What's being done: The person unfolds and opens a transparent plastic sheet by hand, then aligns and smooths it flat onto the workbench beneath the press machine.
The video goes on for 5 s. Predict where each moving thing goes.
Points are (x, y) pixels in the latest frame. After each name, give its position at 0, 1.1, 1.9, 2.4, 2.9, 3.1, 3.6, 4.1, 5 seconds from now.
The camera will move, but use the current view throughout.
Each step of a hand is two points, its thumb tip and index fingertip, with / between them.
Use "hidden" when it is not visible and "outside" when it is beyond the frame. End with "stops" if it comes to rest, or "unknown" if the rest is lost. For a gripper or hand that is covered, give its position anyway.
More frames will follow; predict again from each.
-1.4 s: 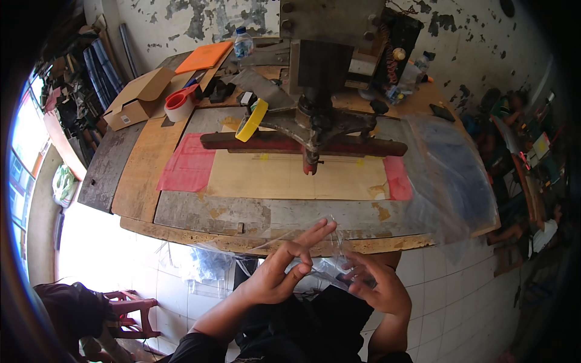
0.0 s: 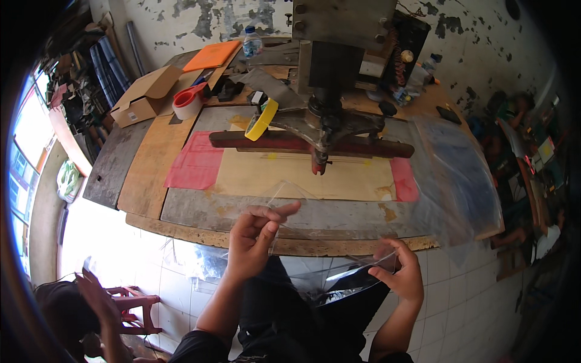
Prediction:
transparent plastic sheet: (322, 257) (323, 263) (322, 281) (327, 283) (328, 285) (328, 282) (327, 282) (336, 267) (317, 259)
left hand: (276, 223)/(275, 219) (317, 278)/(313, 271) (330, 268)/(325, 260) (334, 266)/(330, 257) (333, 258)/(329, 251) (332, 257)/(330, 249) (334, 255)/(329, 247) (296, 262)/(289, 258) (264, 202)/(262, 195)
right hand: (369, 273)/(382, 240) (320, 286)/(342, 227) (325, 291)/(332, 240) (327, 281)/(332, 252) (330, 275)/(340, 251) (331, 265)/(339, 248) (336, 256)/(341, 247) (391, 233)/(392, 230) (384, 203)/(383, 205)

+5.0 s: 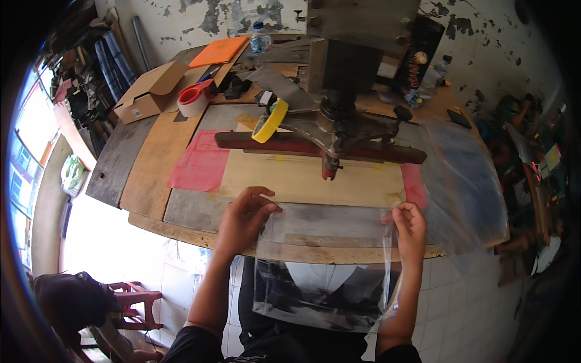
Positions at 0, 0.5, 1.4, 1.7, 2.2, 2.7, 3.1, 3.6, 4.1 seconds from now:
transparent plastic sheet: (325, 265) (327, 262) (327, 257) (326, 257) stops
right hand: (395, 209)/(394, 211) (396, 209)/(397, 211) (398, 212)/(398, 203) (398, 213)/(394, 207) (387, 223)/(387, 206) (386, 229)/(395, 221) (392, 224)/(394, 222) (396, 218)/(395, 220) (397, 219)/(399, 210)

